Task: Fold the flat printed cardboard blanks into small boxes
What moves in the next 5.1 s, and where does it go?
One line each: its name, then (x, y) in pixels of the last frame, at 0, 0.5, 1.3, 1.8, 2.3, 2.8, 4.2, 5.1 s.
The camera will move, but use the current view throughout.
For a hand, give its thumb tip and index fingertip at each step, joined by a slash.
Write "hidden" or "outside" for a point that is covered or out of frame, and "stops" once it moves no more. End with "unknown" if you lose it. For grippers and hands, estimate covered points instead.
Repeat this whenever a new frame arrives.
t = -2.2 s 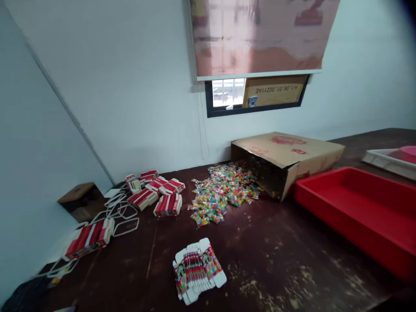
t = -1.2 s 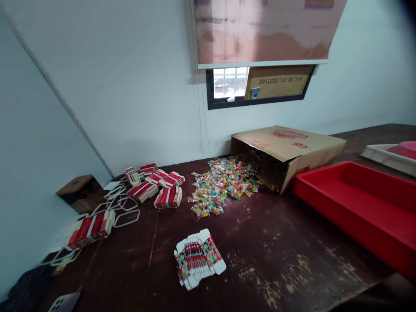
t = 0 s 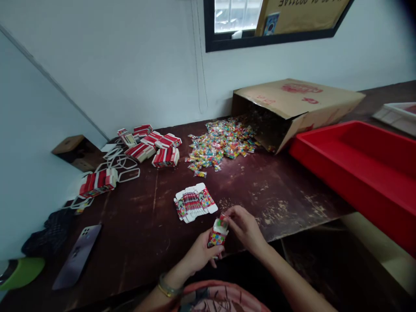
colorful printed candy box: (217, 236) (214, 244) (213, 231) (208, 237) (236, 245) hidden hidden hidden
colorful printed candy box: (205, 198) (205, 198) (205, 198) (205, 198) (205, 198) (207, 196) (212, 251) (214, 271)
left hand: (225, 247)/(223, 232) (213, 231)/(222, 237) (218, 235)/(221, 228) (215, 245)/(209, 227) (222, 237)/(228, 236) (196, 216)/(197, 204) (228, 265)/(224, 262) (220, 260)/(214, 255)
right hand: (225, 221)/(225, 222) (220, 234)/(218, 226) (218, 225)/(216, 223) (210, 225)/(209, 226) (249, 234)/(244, 233) (213, 210)/(209, 201) (215, 251)/(214, 262) (225, 254)/(226, 229)

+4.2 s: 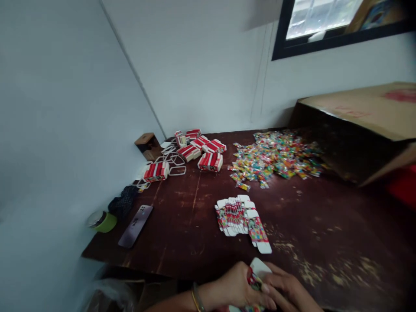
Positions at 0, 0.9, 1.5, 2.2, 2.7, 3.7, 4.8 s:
colorful printed candy box: (257, 279) (258, 305) (263, 311) outside outside (245, 301) (266, 276)
small wrapped candy: (264, 185) (264, 185) (264, 185) (264, 185) (264, 185) (265, 183) (272, 250)
left hand: (278, 309)/(268, 299) (263, 294)/(254, 284) (257, 287)/(267, 287) (260, 301)/(271, 301) (262, 301)/(275, 291) (242, 303)/(254, 278) (267, 296)/(270, 271)
right hand: (262, 282)/(257, 293) (272, 291)/(274, 260) (273, 293)/(265, 288) (265, 300)/(256, 290) (263, 308)/(253, 290) (263, 198)/(259, 192) (276, 256)/(275, 256)

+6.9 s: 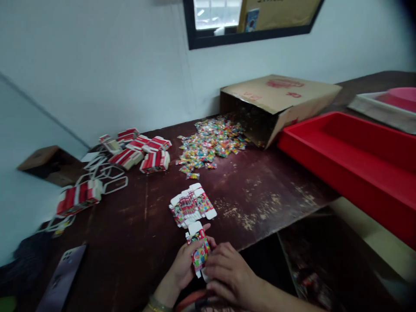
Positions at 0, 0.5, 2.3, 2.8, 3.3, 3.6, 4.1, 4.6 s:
colorful printed candy box: (200, 251) (221, 258) (209, 273) (209, 254) (210, 238) (202, 246) (214, 253) (216, 261)
small wrapped candy: (211, 166) (211, 166) (211, 166) (216, 177) (236, 217) (243, 240) (218, 241) hidden
left hand: (206, 241)/(211, 233) (225, 257)/(218, 245) (218, 280)/(220, 243) unknown
right hand: (211, 269)/(205, 260) (218, 253)/(218, 242) unknown

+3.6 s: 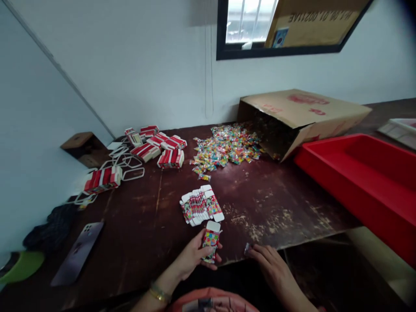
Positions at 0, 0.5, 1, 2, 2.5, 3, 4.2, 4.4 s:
colorful printed candy box: (210, 244) (220, 252) (223, 261) (223, 254) (287, 276) hidden hidden hidden
colorful printed candy box: (213, 205) (213, 205) (213, 205) (213, 205) (213, 205) (213, 202) (221, 268) (226, 264)
small wrapped candy: (248, 249) (224, 244) hidden hidden hidden hidden hidden hidden
left hand: (215, 249)/(216, 235) (225, 269)/(228, 245) (222, 246)/(232, 260) (224, 248)/(230, 240) (244, 272)/(260, 259) (202, 267)/(212, 259) (226, 261)/(220, 243) (226, 260)/(223, 246)
right hand: (254, 264)/(245, 252) (232, 241)/(231, 243) (234, 242)/(228, 236) (225, 241)/(221, 241) (269, 251)/(265, 252) (225, 214)/(220, 213) (226, 253)/(231, 264) (236, 244)/(230, 234)

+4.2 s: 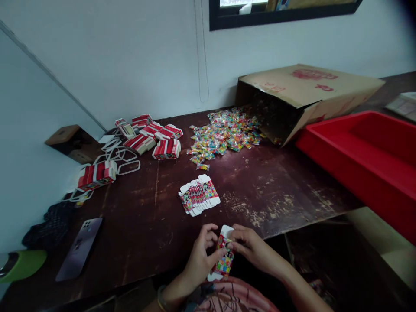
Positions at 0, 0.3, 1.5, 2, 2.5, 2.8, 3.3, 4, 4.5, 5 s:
colorful printed candy box: (223, 255) (228, 251) (223, 261) (218, 260) (192, 267) (215, 230) (218, 241) (214, 237) (215, 236) (217, 249)
small wrapped candy: (203, 166) (203, 166) (203, 166) (203, 166) (218, 174) (236, 218) (226, 226) hidden hidden hidden
left hand: (227, 249)/(221, 231) (227, 248)/(224, 235) (222, 258)/(229, 237) (222, 260)/(225, 245) (194, 280)/(196, 264) (220, 234)/(216, 220) (213, 224)/(222, 230) (209, 222)/(224, 235) (217, 231)/(222, 229) (220, 242)/(228, 232)
right hand: (227, 242)/(233, 251) (237, 232)/(231, 222) (223, 244)/(221, 247) (221, 209)/(215, 209) (224, 182)/(218, 176) (243, 238)/(239, 219) (236, 226)/(233, 226) (227, 226)/(220, 218) (220, 234)/(209, 232) (229, 237)/(219, 229)

